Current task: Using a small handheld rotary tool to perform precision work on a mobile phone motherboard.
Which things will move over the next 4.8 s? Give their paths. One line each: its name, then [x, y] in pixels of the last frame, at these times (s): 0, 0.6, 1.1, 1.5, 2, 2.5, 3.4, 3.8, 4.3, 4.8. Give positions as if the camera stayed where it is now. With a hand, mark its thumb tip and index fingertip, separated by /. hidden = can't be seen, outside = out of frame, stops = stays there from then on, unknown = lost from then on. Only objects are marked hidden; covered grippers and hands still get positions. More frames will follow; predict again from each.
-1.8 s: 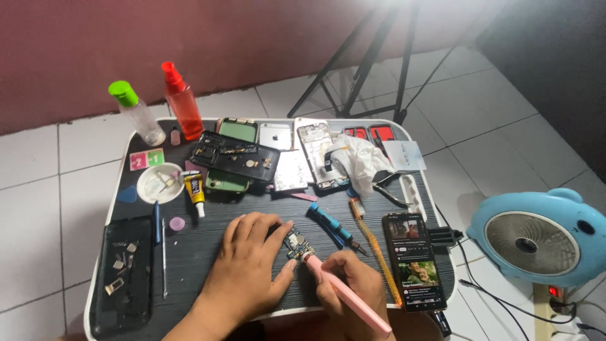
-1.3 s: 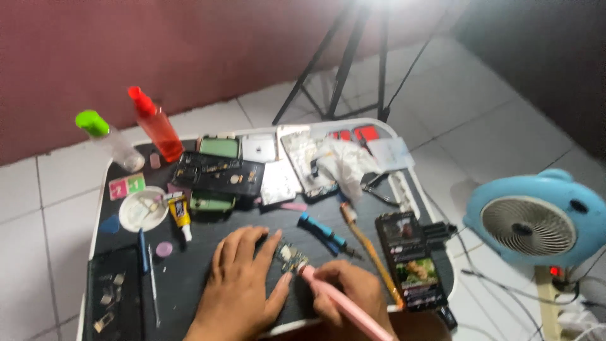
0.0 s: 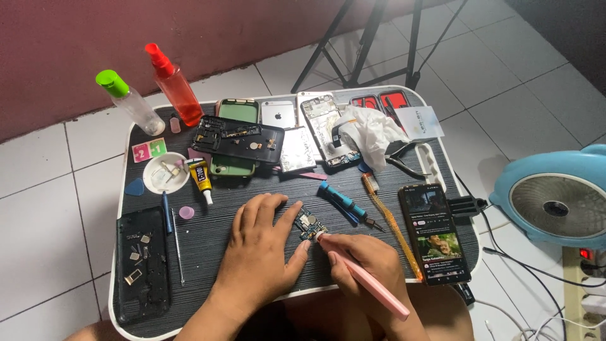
right hand: [331, 255]/[324, 239] [326, 257]/[323, 255] stops

